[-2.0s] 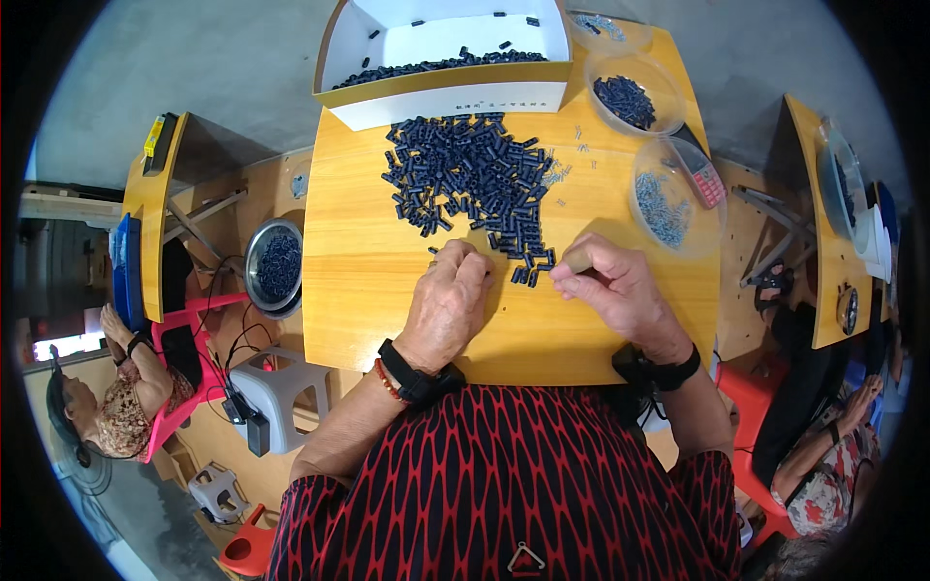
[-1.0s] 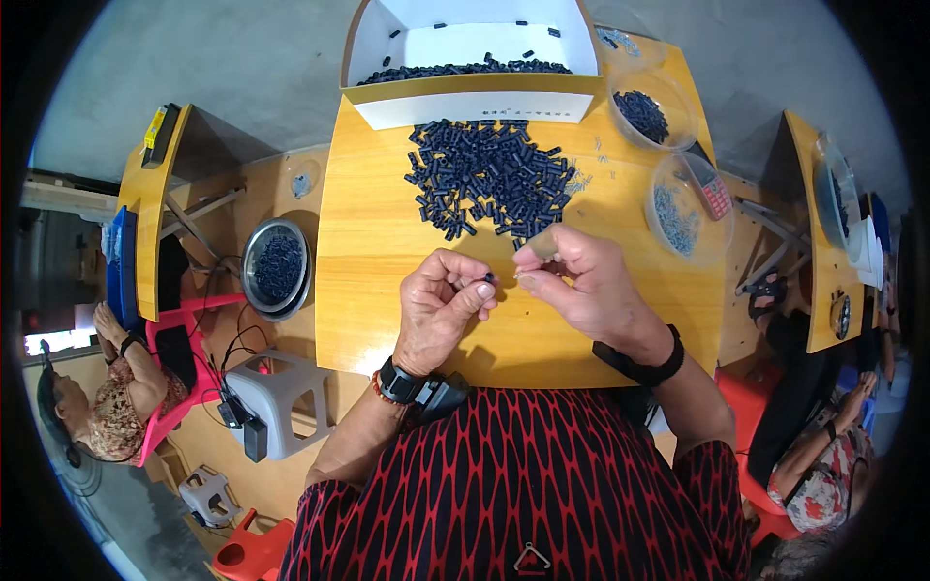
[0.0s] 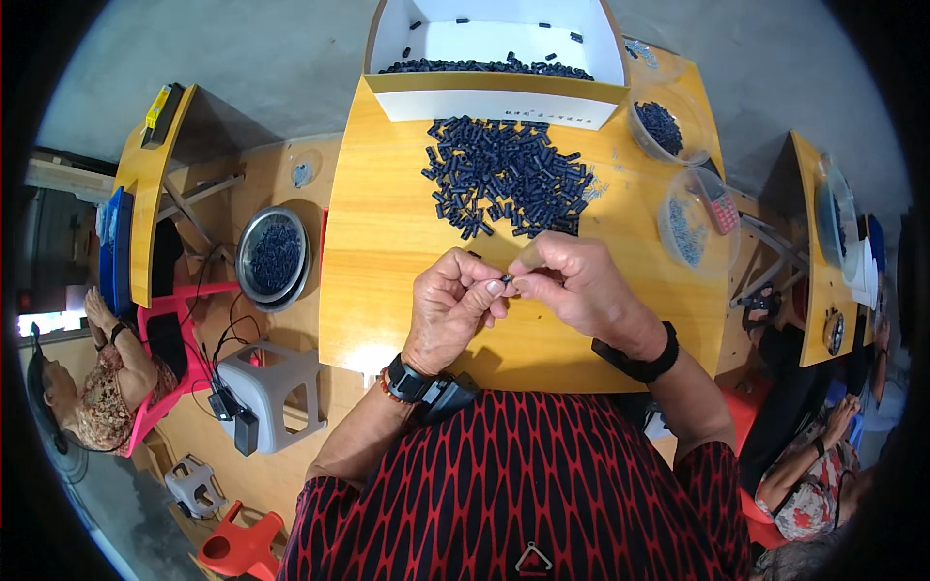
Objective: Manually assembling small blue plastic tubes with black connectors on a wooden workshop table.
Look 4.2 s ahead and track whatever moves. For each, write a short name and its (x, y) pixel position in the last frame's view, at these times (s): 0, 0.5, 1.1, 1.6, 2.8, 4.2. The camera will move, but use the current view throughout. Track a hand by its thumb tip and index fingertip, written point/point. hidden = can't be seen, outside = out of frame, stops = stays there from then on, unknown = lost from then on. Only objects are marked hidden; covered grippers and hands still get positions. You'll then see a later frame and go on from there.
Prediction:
small dark blue plastic tube: (506, 279) (470, 282) (446, 272) (427, 271) (472, 272) (473, 268)
thin metal pick tool: (535, 272) (502, 281) (483, 260) (469, 262) (509, 260) hidden
left hand: (499, 282)/(493, 279) (468, 284)/(464, 281) (446, 280)/(441, 268) (429, 274)/(424, 266) (471, 276)/(469, 269) (465, 273)/(468, 268)
right hand: (522, 280)/(524, 277) (507, 289)/(495, 281) (485, 262)/(494, 259) (470, 268)/(481, 260) (491, 267)/(486, 259) (478, 295)/(481, 262)

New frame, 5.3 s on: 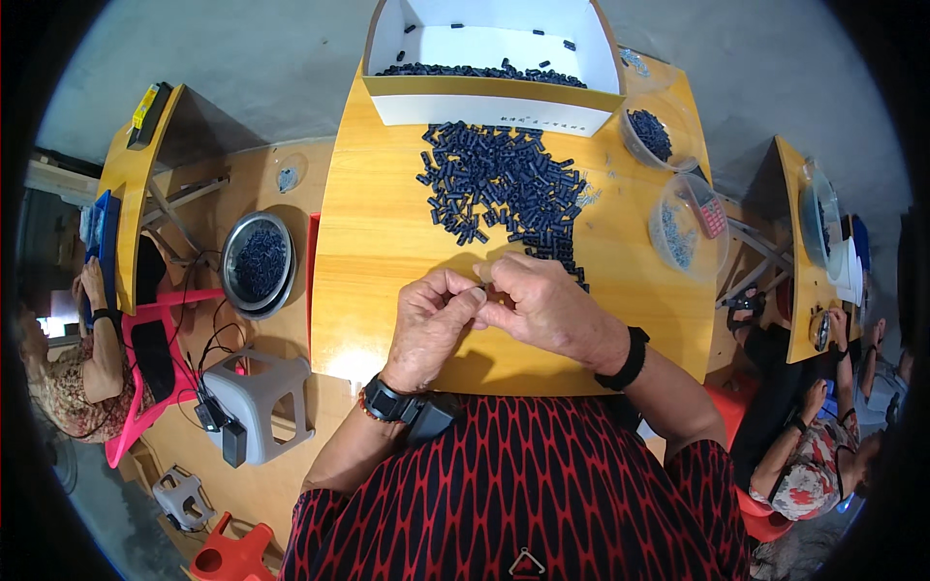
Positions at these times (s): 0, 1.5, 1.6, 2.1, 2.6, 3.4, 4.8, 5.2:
small dark blue plastic tube: (481, 289) (479, 287) (479, 288) (471, 277) (426, 279) hidden hidden hidden
thin metal pick tool: hidden hidden hidden hidden (484, 236) (529, 257) hidden (608, 234)
left hand: (478, 292)/(480, 299) (475, 291)/(478, 293) (475, 292)/(478, 294) (468, 284)/(471, 286) (425, 288)/(426, 282) (297, 309)/(298, 311) (502, 278)/(499, 271) (501, 282)/(500, 276)
right hand: (482, 309)/(490, 283) (480, 305)/(498, 293) (481, 305)/(497, 293) (484, 297)/(504, 287) (490, 243)/(501, 239) (510, 266)/(507, 259) (598, 228)/(606, 229) (589, 236)/(593, 236)

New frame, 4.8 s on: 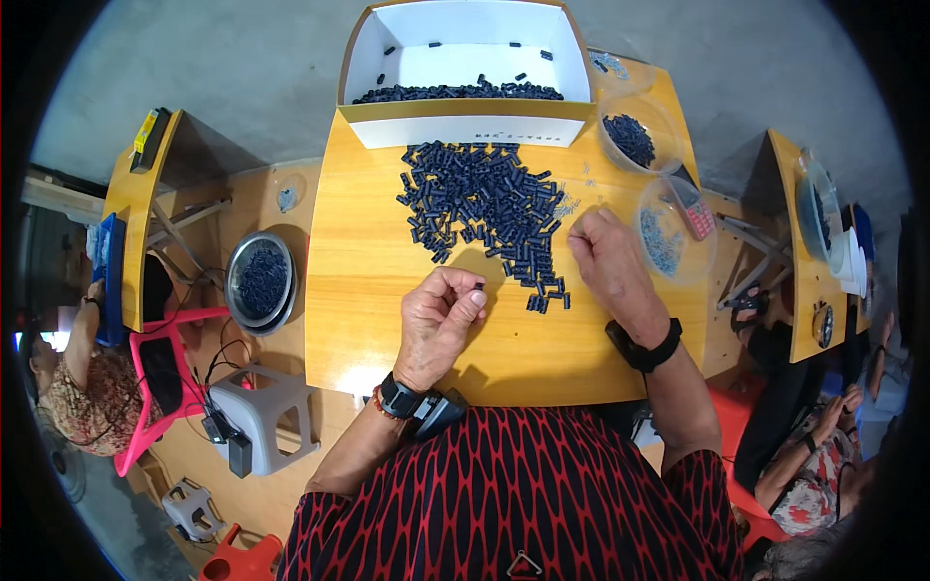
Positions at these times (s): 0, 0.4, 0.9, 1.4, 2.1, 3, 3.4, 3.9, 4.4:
thin metal pick tool: hidden (587, 244) (530, 271) (515, 274) stops
right hand: (578, 239)/(586, 239) (567, 248)/(572, 247) (512, 281)/(509, 271) (497, 282)/(492, 275) (491, 285)/(490, 277) (493, 291)/(490, 290) (497, 282)/(496, 279) stops

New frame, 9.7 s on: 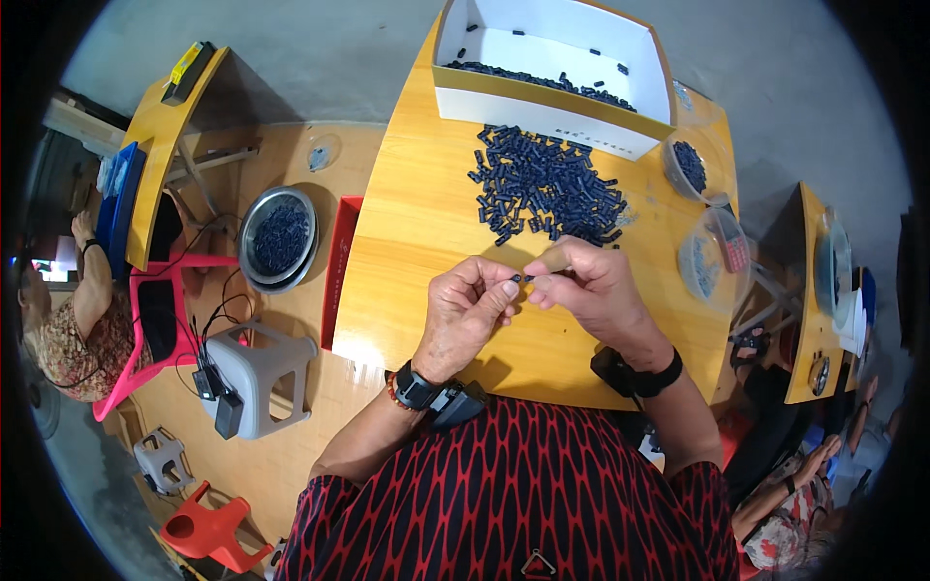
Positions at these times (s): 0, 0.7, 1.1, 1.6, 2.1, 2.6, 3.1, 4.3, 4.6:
small dark blue plastic tube: (516, 279) (530, 277) (529, 279) (526, 278) (532, 273) (533, 290) (531, 291) hidden hidden
thin metal pick tool: (552, 275) (563, 267) (563, 270) (558, 273) hidden hidden hidden (646, 263) (640, 271)
left hand: (513, 285)/(514, 281) (527, 280)/(528, 281) (524, 281)/(527, 283) (523, 280)/(524, 283) (521, 270)/(531, 278) (523, 287)/(526, 294) (521, 286)/(526, 291) (304, 274)/(294, 265) (467, 266)/(464, 251)
right hand: (542, 281)/(534, 276) (546, 271)/(539, 262) (541, 273)/(537, 271) (536, 277)/(535, 273) (530, 294)/(543, 272) (536, 302)/(544, 291) (533, 306)/(543, 294) (630, 266)/(632, 258) (624, 274)/(626, 256)

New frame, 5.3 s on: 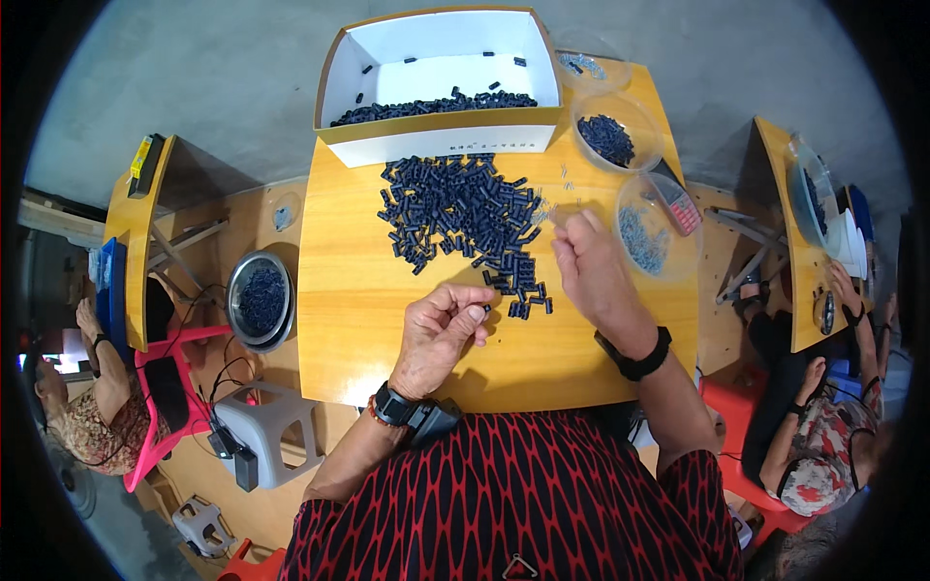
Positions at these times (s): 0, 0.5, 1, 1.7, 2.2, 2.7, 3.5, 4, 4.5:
thin metal pick tool: (557, 233) (553, 214) (552, 235) (563, 259) (521, 292) (509, 293) (512, 297) (512, 299) (510, 305)
left hand: (483, 308)/(487, 298) (477, 306)/(482, 300) (478, 308)/(481, 300) (476, 307)/(475, 295) (476, 308)/(476, 298) (480, 310)/(478, 300) (479, 313)/(469, 311) stops
right hand: (562, 244)/(559, 228) (568, 216)/(564, 206) (561, 234)/(567, 232) (551, 264)/(556, 256) (505, 301)/(498, 290) (488, 303)/(486, 296) (494, 305)/(488, 301) stops

